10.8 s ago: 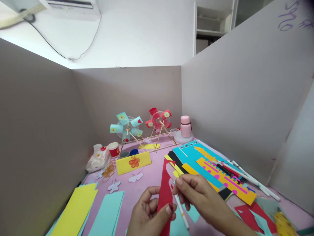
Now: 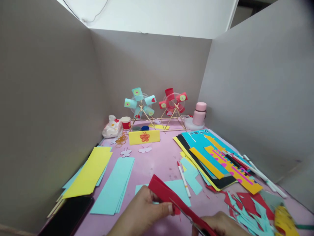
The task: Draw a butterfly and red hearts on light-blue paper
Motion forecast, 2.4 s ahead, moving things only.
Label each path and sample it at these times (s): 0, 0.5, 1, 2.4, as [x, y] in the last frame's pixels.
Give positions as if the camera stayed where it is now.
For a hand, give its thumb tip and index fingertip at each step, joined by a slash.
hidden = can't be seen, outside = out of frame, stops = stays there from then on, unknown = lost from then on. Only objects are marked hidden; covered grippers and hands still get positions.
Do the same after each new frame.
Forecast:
red paper strip: [178, 202] [177, 202] [172, 195] [183, 192]
black-handled scissors: hidden hidden [233, 197] [197, 199]
left hand: [177, 209]/[179, 214] [177, 206]/[177, 214] [168, 198]/[171, 204] [184, 200]/[183, 206]

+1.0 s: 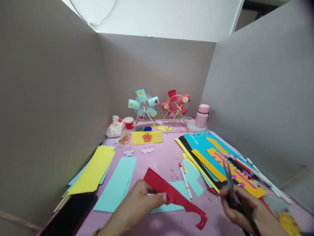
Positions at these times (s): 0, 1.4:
red paper strip: [174, 195] [184, 193]
black-handled scissors: [235, 199] [199, 200]
left hand: [170, 198]/[173, 204] [185, 200]/[184, 207]
right hand: [216, 207]/[213, 198] [183, 209]/[188, 191]

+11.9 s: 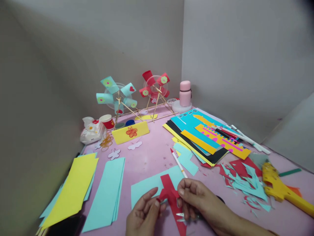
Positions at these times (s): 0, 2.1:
red paper heart: [164, 195] [152, 191]
small folded red paper cutout: [175, 195] [172, 208]
right hand: [175, 188]/[179, 196] [172, 203]/[175, 212]

